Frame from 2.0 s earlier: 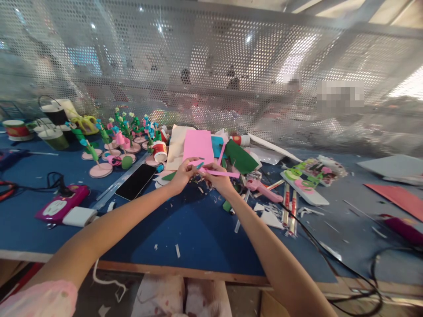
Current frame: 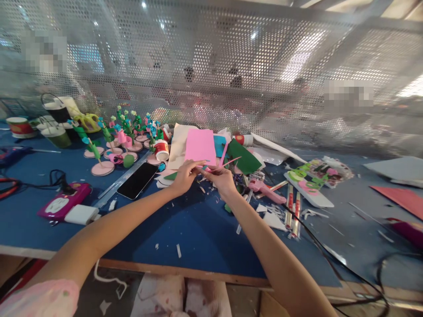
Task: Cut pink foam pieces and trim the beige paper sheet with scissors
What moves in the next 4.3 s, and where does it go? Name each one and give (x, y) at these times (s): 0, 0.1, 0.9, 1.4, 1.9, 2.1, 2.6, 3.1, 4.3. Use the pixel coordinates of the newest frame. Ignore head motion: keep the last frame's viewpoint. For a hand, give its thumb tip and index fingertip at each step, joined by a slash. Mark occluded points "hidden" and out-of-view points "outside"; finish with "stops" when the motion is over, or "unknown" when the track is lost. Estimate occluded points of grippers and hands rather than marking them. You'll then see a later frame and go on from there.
long pink foam strip: (223, 165) (223, 166) (224, 169) (223, 171) (220, 174) (218, 174) (213, 174) (215, 179) (207, 173)
small teal foam piece: (205, 167) (205, 167) (202, 167) (199, 164) (198, 164) (197, 164) (194, 163) (197, 165) (199, 159)
left hand: (198, 169)/(206, 163) (199, 169)/(208, 165) (202, 168)/(205, 162) (200, 165)/(201, 160) (199, 166)/(201, 161) (199, 166)/(200, 162) (198, 164)/(198, 164) (197, 166)/(199, 163) (199, 164)/(192, 170)
right hand: (200, 172)/(203, 171) (200, 173)/(203, 168) (207, 165)/(204, 162) (207, 165)/(205, 163) (204, 167)/(200, 160) (205, 166)/(199, 162) (205, 168)/(198, 166) (233, 154)/(218, 157) (198, 173)/(210, 178)

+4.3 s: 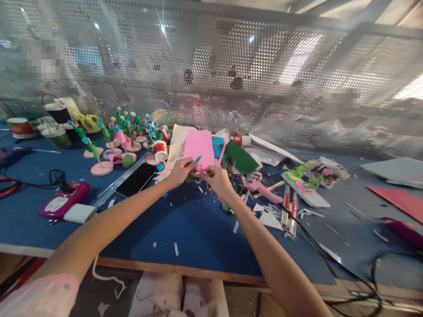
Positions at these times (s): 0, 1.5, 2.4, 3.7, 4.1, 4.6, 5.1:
long pink foam strip: (205, 173) (217, 192) (216, 194) (206, 174) (218, 191) stops
small teal foam piece: (198, 159) (200, 168) (202, 167) (201, 162) (203, 166) (200, 163) (198, 165)
right hand: (196, 173)/(208, 178) (198, 173)/(200, 176) (201, 166)/(201, 174) (195, 174)/(202, 180) stops

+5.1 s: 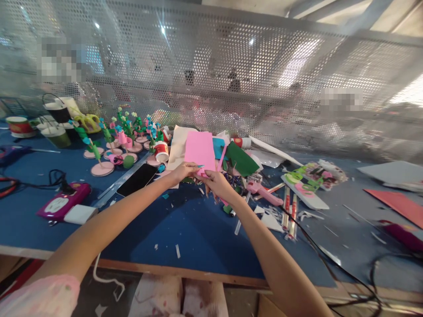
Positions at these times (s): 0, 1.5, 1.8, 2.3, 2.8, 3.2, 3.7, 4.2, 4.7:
long pink foam strip: (218, 194) (207, 174) (205, 172) (207, 174) (207, 176) (215, 187) (217, 191) (223, 196) (224, 196)
right hand: (195, 178)/(200, 182) (201, 176)/(201, 173) (205, 177)/(200, 172) (201, 174)/(203, 173) (198, 176)/(198, 174) (198, 176)/(197, 174) (197, 176)/(204, 178) (199, 177)/(198, 178) (201, 179)/(200, 170)

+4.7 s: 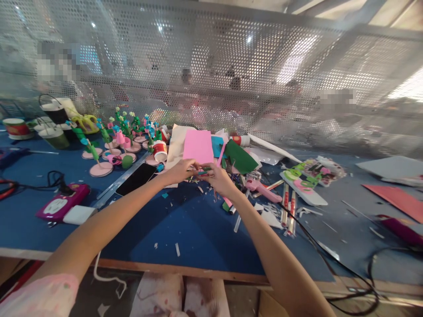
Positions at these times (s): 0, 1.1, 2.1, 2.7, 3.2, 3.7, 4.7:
long pink foam strip: (223, 195) (220, 193) (206, 199) (208, 199) (207, 196) (208, 196) (204, 175)
small teal foam piece: (201, 169) (201, 172) (200, 180) (200, 172) (196, 167) stops
left hand: (201, 173)/(200, 171) (201, 170)/(201, 172) (199, 175)/(197, 173) (201, 172)/(198, 176) (197, 168)/(191, 173) stops
right hand: (200, 177)/(199, 168) (197, 178)/(206, 167) (194, 181)/(200, 175) (198, 179)/(200, 179) (194, 176)/(199, 181) (197, 181)/(196, 171) (200, 176)/(199, 168)

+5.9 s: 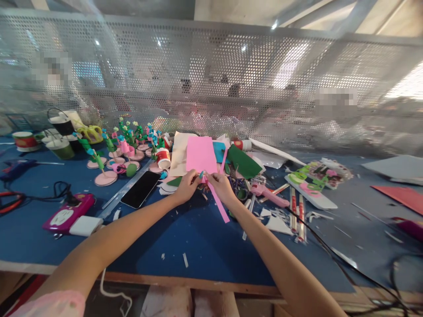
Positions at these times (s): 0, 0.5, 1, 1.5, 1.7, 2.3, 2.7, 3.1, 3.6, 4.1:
left hand: (202, 176)/(197, 182) (199, 176)/(196, 181) (203, 176)/(201, 182) (206, 177)/(208, 176) (209, 179)/(208, 179) (204, 174)/(202, 174) (202, 175)/(203, 173) (203, 183)/(205, 173) (204, 181)/(202, 176) (202, 177)/(199, 175)
right hand: (203, 173)/(206, 182) (204, 175)/(205, 183) (203, 176)/(203, 182) (205, 178)/(211, 173) (206, 178)/(214, 174) (204, 190)/(209, 189) stops

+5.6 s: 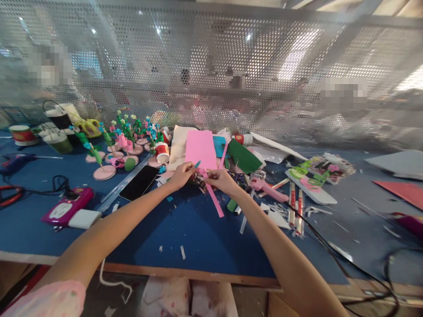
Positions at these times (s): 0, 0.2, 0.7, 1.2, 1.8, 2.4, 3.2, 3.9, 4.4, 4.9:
long pink foam strip: (213, 196) (209, 201) (216, 204) (226, 207) (221, 201) (221, 196) (217, 193) stops
small teal foam piece: (198, 164) (198, 165) (201, 170) (202, 172) (204, 174) (200, 167) (202, 171) (199, 168) (200, 168) (196, 163)
left hand: (200, 167)/(195, 173) (200, 168)/(193, 176) (201, 172)/(196, 179) (202, 174)/(198, 180) (203, 173)/(200, 174) (201, 169)/(203, 169) (201, 172)/(202, 170) (201, 170)/(198, 171) stops
right hand: (200, 180)/(206, 183) (198, 183)/(203, 178) (202, 182)/(201, 176) (204, 181)/(203, 181) (205, 179)/(204, 176) (198, 179)/(208, 166) (198, 182)/(209, 171) (195, 183)/(207, 173) (195, 183)/(206, 175) (196, 181)/(205, 176)

